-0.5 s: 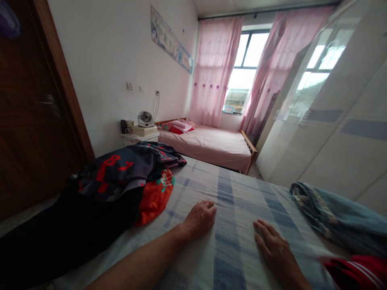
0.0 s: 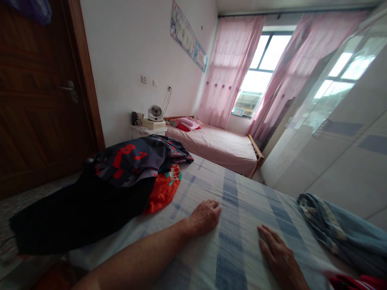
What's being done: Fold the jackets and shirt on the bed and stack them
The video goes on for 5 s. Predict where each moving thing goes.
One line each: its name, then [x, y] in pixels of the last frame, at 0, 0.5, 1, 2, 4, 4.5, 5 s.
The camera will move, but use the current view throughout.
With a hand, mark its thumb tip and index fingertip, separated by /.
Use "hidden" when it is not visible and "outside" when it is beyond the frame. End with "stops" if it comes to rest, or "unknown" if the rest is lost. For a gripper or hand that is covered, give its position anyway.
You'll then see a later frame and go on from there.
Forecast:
black and grey jacket with red lettering: [118, 176] [118, 176] [124, 171] [136, 168] [248, 283] [233, 269] [236, 265]
left hand: [218, 216]/[221, 215] [216, 200]/[220, 196] [143, 149]/[134, 145] [203, 137]/[206, 140] [199, 223]/[200, 207] [210, 211]/[214, 213] [221, 215]/[219, 215]
right hand: [262, 241]/[256, 229] [262, 241]/[256, 230] [262, 241]/[256, 229] [262, 241]/[256, 229] outside [305, 259]/[293, 241] [306, 268]/[300, 251]

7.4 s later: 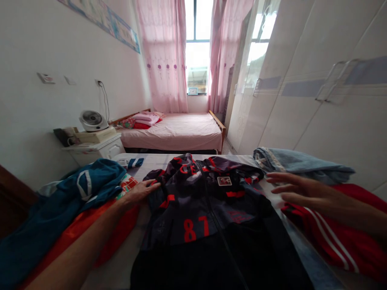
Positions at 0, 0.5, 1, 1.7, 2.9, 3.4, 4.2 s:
black and grey jacket with red lettering: [209, 222] [204, 212] [212, 210] [213, 210] [211, 203] [216, 203] [215, 209]
left hand: [163, 184]/[161, 185] [137, 173]/[135, 174] [179, 160]/[177, 157] [199, 233]/[198, 232] [173, 159]/[172, 161] [156, 163]/[154, 160] [143, 173]/[150, 173]
right hand: [251, 187]/[251, 175] [245, 167]/[244, 169] [292, 162]/[296, 146] [217, 164]/[213, 159] [230, 159]/[231, 160] [222, 173]/[220, 163] [196, 233]/[187, 215]

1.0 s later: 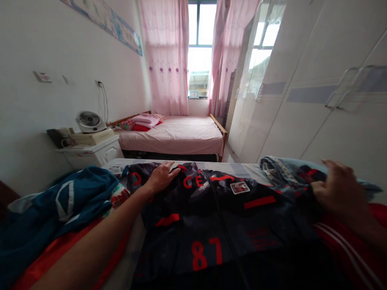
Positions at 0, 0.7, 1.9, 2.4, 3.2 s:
black and grey jacket with red lettering: [218, 234] [219, 236] [214, 222] [220, 223] [224, 241]
left hand: [179, 170]/[177, 166] [202, 268]/[202, 267] [172, 168]/[171, 170] [153, 172]/[151, 168] [133, 194]/[143, 193]
right hand: [311, 178]/[315, 159] [223, 177]/[217, 170] [235, 169]/[236, 169] [228, 186]/[225, 174] [198, 268]/[187, 240]

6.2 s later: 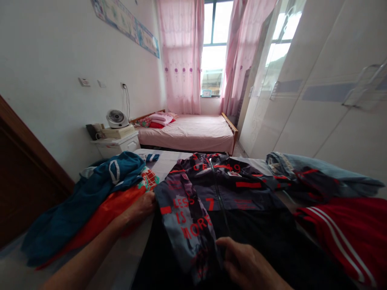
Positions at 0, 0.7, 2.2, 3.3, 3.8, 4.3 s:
black and grey jacket with red lettering: [227, 222] [216, 212] [215, 197] [214, 204] [220, 210] [222, 214]
left hand: [165, 194]/[165, 194] [179, 192]/[180, 181] [178, 196]/[180, 184] stops
right hand: [228, 264]/[215, 249] [199, 186]/[194, 187] [181, 164]/[181, 166] [173, 167]/[175, 160] [252, 165]/[254, 157] [333, 163]/[324, 167]

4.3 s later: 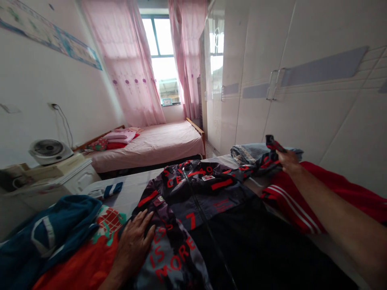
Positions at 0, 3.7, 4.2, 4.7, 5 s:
black and grey jacket with red lettering: [206, 226] [205, 209] [206, 234] [215, 253] [216, 265]
left hand: [153, 226]/[154, 214] [212, 163]/[211, 158] outside/[184, 248] [158, 271]/[170, 262] [192, 275]/[196, 270]

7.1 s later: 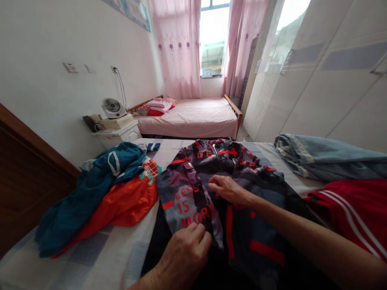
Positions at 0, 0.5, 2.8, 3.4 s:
black and grey jacket with red lettering: [224, 213] [229, 216] [214, 179] [216, 168]
left hand: [201, 241]/[206, 245] [229, 233]/[228, 230] [207, 134]/[208, 133] [207, 112]/[208, 115]
right hand: [210, 183]/[209, 186] [224, 209]/[214, 190] [226, 132]/[222, 141] [229, 110]/[227, 114]

